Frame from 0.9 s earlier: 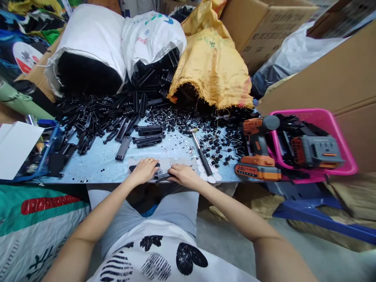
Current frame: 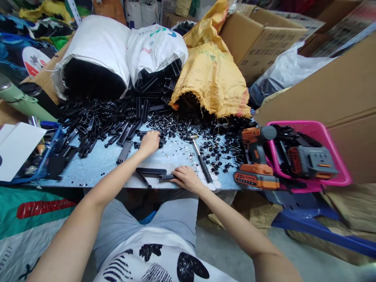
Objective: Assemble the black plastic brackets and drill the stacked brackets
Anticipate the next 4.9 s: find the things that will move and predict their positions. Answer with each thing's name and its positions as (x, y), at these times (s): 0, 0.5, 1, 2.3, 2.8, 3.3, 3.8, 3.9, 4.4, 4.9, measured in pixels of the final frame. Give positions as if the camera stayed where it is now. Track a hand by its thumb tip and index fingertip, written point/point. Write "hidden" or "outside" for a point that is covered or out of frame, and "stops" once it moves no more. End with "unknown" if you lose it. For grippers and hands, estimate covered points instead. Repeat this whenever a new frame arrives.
black hinged plastic bracket: (150, 172) (150, 172) (150, 172) (150, 174) (150, 175) (149, 194) (167, 221) (162, 203) hidden hidden
long black plastic bracket plate: (173, 178) (177, 180) (177, 180) (175, 181) (172, 180) (171, 188) (183, 232) (178, 213) hidden hidden
left hand: (158, 142)/(159, 137) (148, 126)/(149, 124) (150, 129)/(151, 128) (143, 171)/(143, 167) (163, 183)/(162, 171) (156, 181)/(148, 181) (156, 249)/(172, 208) (165, 223)/(170, 190) (130, 137)/(127, 132) (106, 135)/(103, 132)
right hand: (171, 181)/(171, 175) (174, 139)/(174, 135) (170, 155)/(169, 155) (166, 180)/(162, 171) (168, 183)/(163, 173) (171, 195)/(182, 184) (165, 197)/(156, 181) (159, 173)/(155, 162) (141, 109)/(144, 112) (152, 168)/(156, 156)

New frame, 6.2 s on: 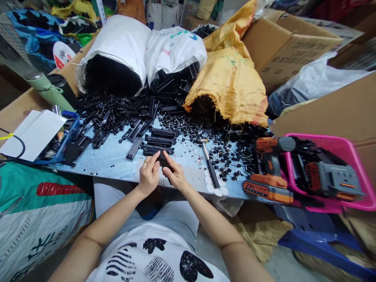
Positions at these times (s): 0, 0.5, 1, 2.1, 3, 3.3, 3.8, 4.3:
black hinged plastic bracket: (163, 161) (165, 171) (154, 171) (156, 173) (156, 173) (157, 171) (161, 170) (161, 170)
narrow black plastic support arm: (159, 160) hidden hidden hidden hidden hidden (154, 178) (154, 178)
long black plastic bracket plate: hidden hidden (195, 160) (177, 183) (179, 177) (180, 175) (185, 179) (185, 179)
left hand: (157, 164)/(159, 154) (160, 177)/(169, 169) (177, 165)/(179, 158) (174, 188)/(169, 172) (172, 181)/(168, 172) (174, 182)/(170, 171) (163, 125)/(165, 123) (150, 148)/(150, 146)
right hand: (162, 169)/(161, 153) (199, 114)/(208, 111) (198, 161)/(199, 152) (180, 185)/(183, 181) (181, 178)/(183, 174) (182, 177)/(186, 174) (188, 166)/(187, 162) (186, 143)/(185, 141)

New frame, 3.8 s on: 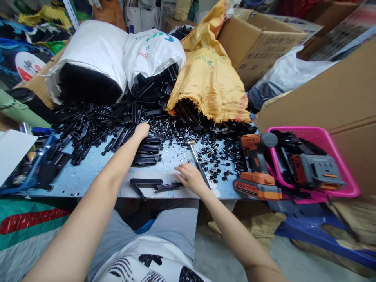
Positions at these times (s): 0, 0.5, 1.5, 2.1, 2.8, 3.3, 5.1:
black hinged plastic bracket: (146, 182) (146, 182) (141, 182) (144, 183) (146, 189) (143, 188) (155, 253)
long black plastic bracket plate: (172, 186) (172, 186) (172, 186) (172, 186) (166, 195) (160, 191) (174, 278)
left hand: (147, 131)/(149, 129) (132, 159)/(133, 157) (135, 187)/(129, 182) (140, 190)/(137, 191) (153, 185)/(145, 186) (151, 180)/(143, 183) outside/(161, 240)
right hand: (174, 173)/(174, 169) (171, 148)/(171, 145) (140, 187)/(137, 176) (131, 188)/(128, 178) (168, 200)/(179, 192) (156, 197)/(161, 182) (167, 226)/(151, 209)

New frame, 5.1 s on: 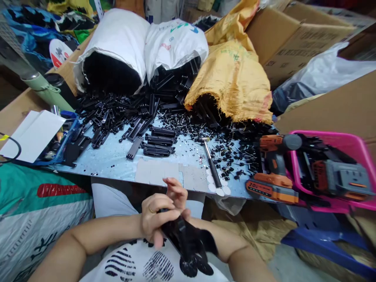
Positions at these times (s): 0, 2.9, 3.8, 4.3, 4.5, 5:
right hand: (185, 207)/(170, 191) (148, 217)/(150, 215) unknown

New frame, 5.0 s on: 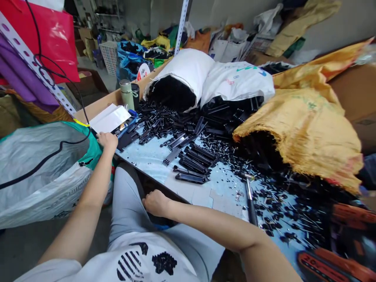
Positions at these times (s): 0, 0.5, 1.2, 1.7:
small clear glass bottle: hidden hidden (169, 158) (182, 175)
right hand: (148, 206)/(148, 204) (152, 203)/(153, 195) (171, 153)/(179, 160) (187, 175)/(189, 176)

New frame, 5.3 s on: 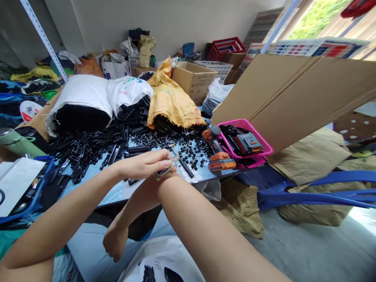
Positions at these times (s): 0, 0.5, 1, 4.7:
small clear glass bottle: (164, 170) (164, 170) (131, 179) (157, 187)
left hand: (172, 163)/(168, 168) (174, 164)/(169, 169) (130, 180)/(134, 178) (155, 190)/(162, 193)

